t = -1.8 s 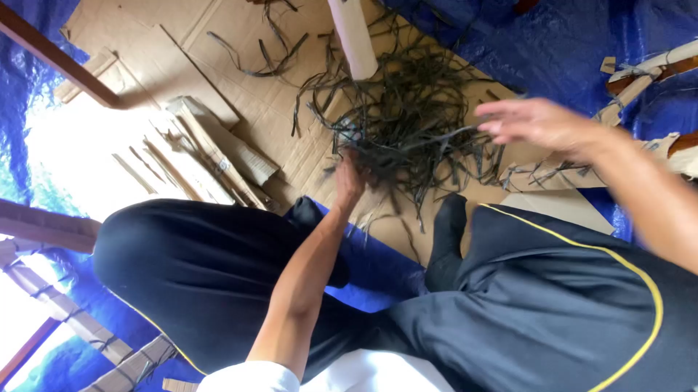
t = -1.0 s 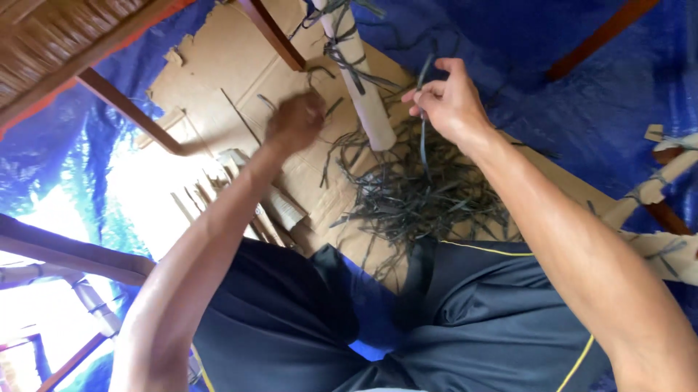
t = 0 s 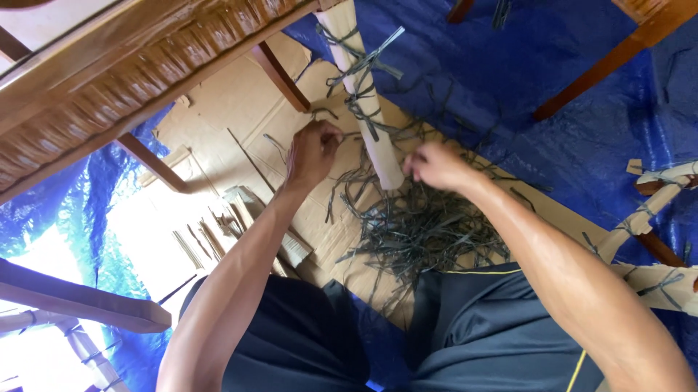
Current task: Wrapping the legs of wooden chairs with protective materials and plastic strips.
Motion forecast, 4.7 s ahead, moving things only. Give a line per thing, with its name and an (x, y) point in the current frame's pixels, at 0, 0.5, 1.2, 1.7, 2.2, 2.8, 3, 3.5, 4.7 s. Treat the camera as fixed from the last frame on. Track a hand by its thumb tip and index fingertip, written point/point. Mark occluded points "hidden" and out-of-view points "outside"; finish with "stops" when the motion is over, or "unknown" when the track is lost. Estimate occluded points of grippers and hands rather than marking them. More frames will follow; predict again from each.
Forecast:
dark plastic tying strip: (358, 137) (361, 158) (370, 153) (367, 159) (368, 153) (371, 159) (371, 158) (373, 147) (372, 148)
left hand: (335, 137)/(339, 135) (343, 167)/(349, 166) (362, 179)/(365, 169) (372, 182)/(373, 175) (357, 144)/(359, 154) (363, 152)/(364, 156) (368, 148)/(372, 169) (357, 145)/(360, 153) (368, 161)/(375, 145)
right hand: (413, 161)/(407, 166) (401, 150)/(395, 143) (384, 156)/(370, 148) (372, 157)/(368, 151) (377, 171)/(368, 161) (382, 164)/(377, 160) (381, 164)/(378, 162) (392, 150)/(394, 147) (377, 151)/(380, 151)

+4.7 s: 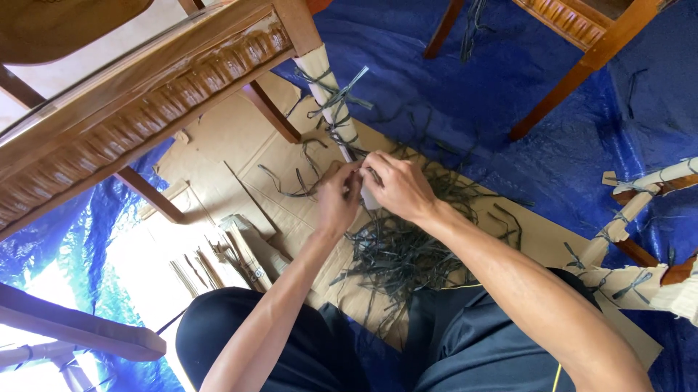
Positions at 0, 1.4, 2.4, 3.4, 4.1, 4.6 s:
left hand: (358, 179)/(364, 165) (355, 179)/(353, 173) (351, 170)/(349, 162) stops
right hand: (365, 170)/(368, 170) (358, 167)/(356, 161) (355, 161)/(356, 160) (359, 168)/(355, 160) (363, 166)/(361, 166) (358, 168)/(357, 167)

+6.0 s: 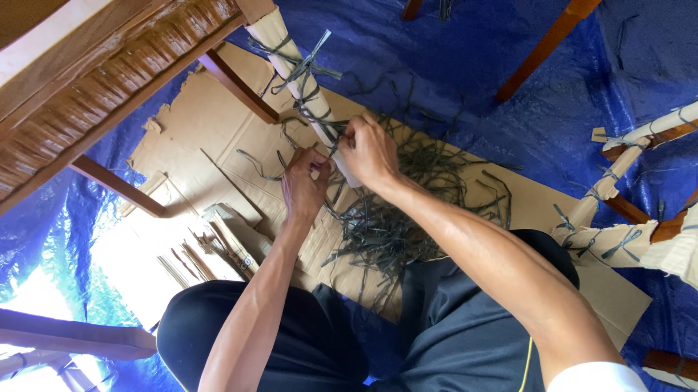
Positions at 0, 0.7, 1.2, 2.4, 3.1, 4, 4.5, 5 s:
dark plastic tying strip: (334, 149) (346, 126) stops
bunch of dark plastic strips: hidden hidden (400, 141) (402, 145) (405, 192) (411, 173) (389, 145) (407, 151)
left hand: (329, 165)/(323, 160) (313, 153)/(304, 139) (335, 144)/(324, 128) (333, 191)/(313, 177) (369, 227)/(377, 217) (340, 182)/(353, 166) (373, 155)/(381, 146) (373, 175)/(380, 179)
right hand: (349, 143)/(348, 141) (452, 148)/(475, 130) (397, 147)/(400, 135) (398, 152)/(401, 136) (403, 197)/(404, 194) (413, 174)/(407, 159) (387, 168)/(370, 153) (407, 151)/(400, 163)

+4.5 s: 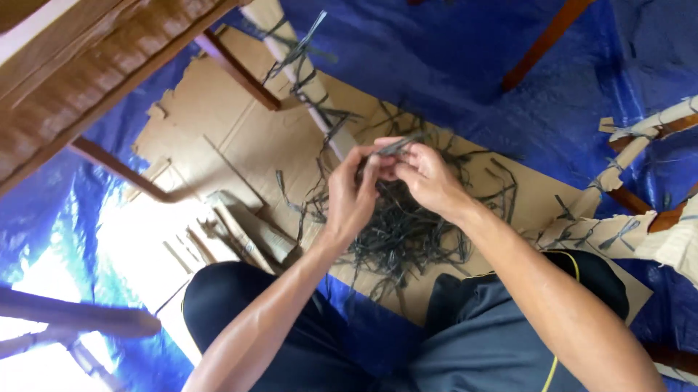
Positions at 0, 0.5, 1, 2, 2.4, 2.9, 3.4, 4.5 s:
bunch of dark plastic strips: (393, 150) (411, 156) (427, 154) (388, 175) (388, 166) (418, 150) (408, 153) (460, 139)
left hand: (376, 160)/(384, 151) (375, 181)/(382, 184) (395, 220)/(393, 213) (379, 182)/(375, 166) (346, 140)/(348, 132) (318, 202)/(303, 192) (308, 177)/(305, 169) (328, 201)/(324, 200)
right hand: (390, 174)/(373, 157) (411, 156)/(404, 168) (423, 146)/(408, 165) (393, 180)/(389, 197) (387, 180)/(386, 201) (407, 156)/(414, 175) (398, 155)/(402, 182) (448, 140)/(438, 165)

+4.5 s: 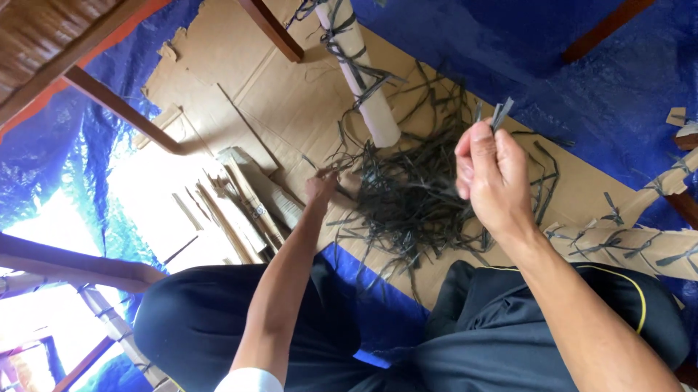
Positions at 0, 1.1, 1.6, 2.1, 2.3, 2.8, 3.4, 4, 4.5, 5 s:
bunch of dark plastic strips: (494, 126) (413, 146) (581, 103) outside (688, 114) (598, 128) (493, 141) (528, 103) (602, 91) (567, 101)
left hand: (335, 173)/(331, 172) (400, 190)/(407, 179) (393, 215)/(394, 206) (392, 222)/(396, 216) (366, 208)/(372, 201) (377, 169)/(372, 165) (401, 158)/(404, 175) (399, 204)/(388, 211) (367, 143)/(368, 142) (342, 116)/(350, 118)
right hand: (478, 126)/(462, 155) (400, 152)/(397, 166) (563, 102)/(530, 128) (687, 115)/(632, 154) (668, 116)/(623, 154) (572, 127)/(564, 168) (476, 135)/(435, 140) (512, 95)/(483, 112) (569, 86)/(532, 117) (531, 104)/(512, 125)

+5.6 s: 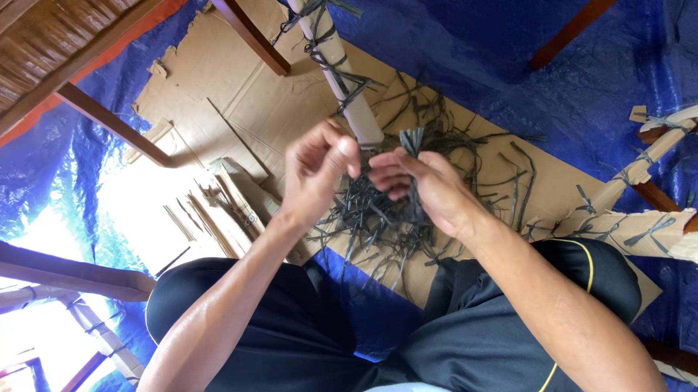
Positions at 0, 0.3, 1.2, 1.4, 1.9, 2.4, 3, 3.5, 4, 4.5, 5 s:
bunch of dark plastic strips: (413, 155) (426, 140) (399, 154) (393, 152) (445, 115) (448, 122) (411, 161) (403, 160) (440, 132) (500, 109) (429, 133)
left hand: (350, 143)/(351, 158) (411, 211)/(399, 212) (382, 143)/(383, 146) (374, 136)/(379, 135) (367, 201)/(363, 193) (358, 186)/(363, 184) (345, 143)/(350, 123) (370, 140)/(376, 131) (390, 168)/(393, 170) (385, 163)/(390, 155) (379, 153)/(367, 160)
right hand: (398, 148)/(373, 165) (419, 130)/(390, 140) (388, 158)/(377, 178) (385, 160)/(377, 184) (432, 118)/(426, 152) (430, 127)/(442, 167) (395, 167)/(392, 180) (387, 171)/(381, 182) (413, 132)/(397, 138) (482, 101)/(456, 108) (411, 137)/(403, 149)

